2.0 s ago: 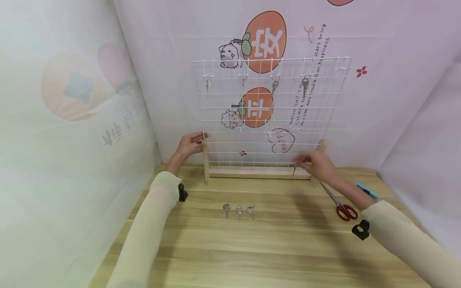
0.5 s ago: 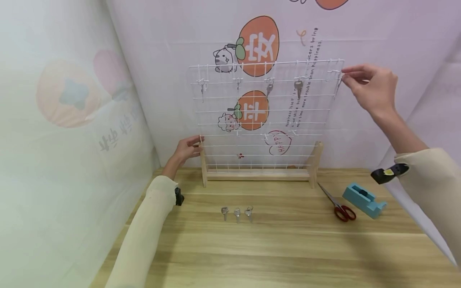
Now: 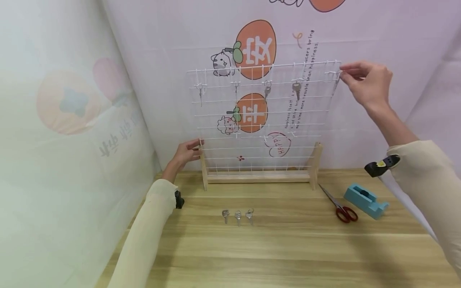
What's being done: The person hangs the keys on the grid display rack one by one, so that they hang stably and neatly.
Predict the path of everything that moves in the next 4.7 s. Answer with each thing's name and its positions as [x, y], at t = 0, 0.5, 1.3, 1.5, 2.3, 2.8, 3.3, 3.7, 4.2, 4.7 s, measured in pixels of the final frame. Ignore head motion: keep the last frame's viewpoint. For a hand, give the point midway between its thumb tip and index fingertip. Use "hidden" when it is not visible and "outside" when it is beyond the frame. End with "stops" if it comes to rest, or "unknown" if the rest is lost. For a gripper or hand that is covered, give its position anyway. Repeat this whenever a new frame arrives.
right hand: [346, 70] [347, 73] [303, 124] [295, 134] [260, 168] [244, 186] [235, 202] [232, 208] [231, 210] [229, 211]

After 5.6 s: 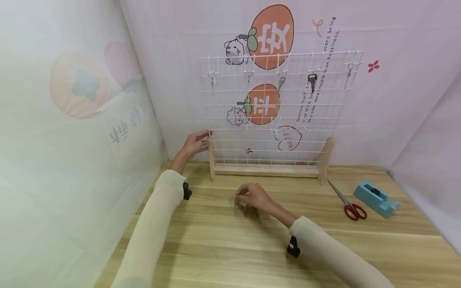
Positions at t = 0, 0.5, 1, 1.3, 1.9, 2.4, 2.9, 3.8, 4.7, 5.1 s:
silver key with ring: [236, 202] [244, 185] [246, 159] [246, 147] [246, 139] stops
right hand: [241, 197] [248, 179] [251, 152] [251, 139] [252, 131] [256, 131] [259, 143] [257, 180] [248, 203] [248, 204]

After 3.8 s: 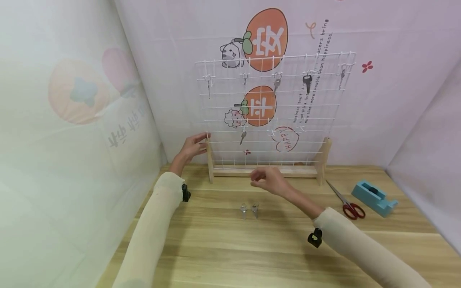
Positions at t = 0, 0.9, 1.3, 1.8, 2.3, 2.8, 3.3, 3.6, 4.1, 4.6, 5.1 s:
silver key with ring: [243, 210] [242, 208] [242, 209] [244, 209] [247, 208] [252, 187] [264, 168] [271, 157] [273, 144] [273, 142] [271, 138]
right hand: [255, 181] [247, 204] [246, 205] [247, 204] [249, 198] [256, 181] [269, 162] [276, 150] [279, 136] stops

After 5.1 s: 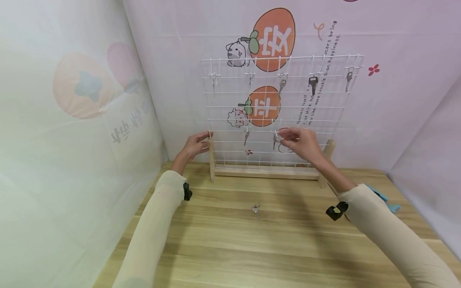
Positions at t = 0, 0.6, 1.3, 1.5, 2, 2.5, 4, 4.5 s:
silver key with ring: [256, 210] [256, 210] [256, 210] [256, 210] [256, 210] [255, 209] [279, 184] [291, 168]
right hand: [285, 138] [283, 154] [270, 184] [267, 191] [265, 201] [262, 204] [285, 177] [297, 160]

